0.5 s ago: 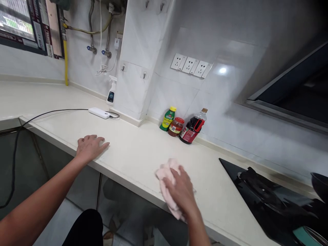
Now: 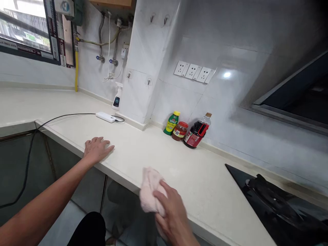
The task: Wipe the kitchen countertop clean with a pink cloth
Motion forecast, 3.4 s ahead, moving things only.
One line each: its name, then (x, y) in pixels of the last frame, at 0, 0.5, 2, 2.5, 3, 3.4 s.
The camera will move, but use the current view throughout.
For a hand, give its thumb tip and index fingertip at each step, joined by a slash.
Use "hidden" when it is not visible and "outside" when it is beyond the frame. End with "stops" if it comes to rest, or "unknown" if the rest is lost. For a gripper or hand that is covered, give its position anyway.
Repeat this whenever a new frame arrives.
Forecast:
pink cloth: (152, 191) hidden (149, 141) (133, 137) (111, 137) (115, 154)
left hand: (113, 146)/(109, 144) (113, 149)/(112, 146) (111, 145)/(111, 144) (111, 146)/(111, 144) (109, 145)/(107, 136) (121, 162)/(120, 144)

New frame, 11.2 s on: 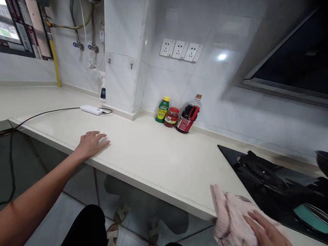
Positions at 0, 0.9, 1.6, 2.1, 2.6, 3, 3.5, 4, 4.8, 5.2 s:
pink cloth: (240, 220) (168, 187) outside (250, 220) (193, 193) (244, 202) (236, 194) (215, 153) (154, 144) (225, 167)
right hand: (238, 232)/(235, 217) (168, 196)/(171, 185) outside/(305, 245) outside/(247, 219) (203, 195)/(206, 181) (251, 194)/(255, 194) (236, 204)/(237, 195) (212, 159)/(215, 154) (162, 153)/(158, 144) (227, 184)/(224, 182)

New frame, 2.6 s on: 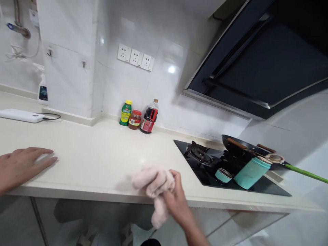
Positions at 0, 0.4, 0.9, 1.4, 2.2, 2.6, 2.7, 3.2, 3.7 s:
pink cloth: (155, 188) (191, 182) (187, 177) (172, 148) (118, 151) (179, 158) (180, 166) (162, 164) (82, 182)
left hand: (54, 158)/(51, 153) (52, 156)/(48, 153) (52, 159)/(49, 155) (49, 160)/(46, 159) (48, 158)/(46, 156) stops
right hand: (162, 188)/(164, 174) (194, 174)/(197, 173) (188, 185)/(188, 178) (170, 154)/(172, 150) (127, 158)/(123, 150) (181, 172)/(179, 170) (182, 175)/(181, 172) (158, 159)/(158, 160) (80, 196)/(79, 180)

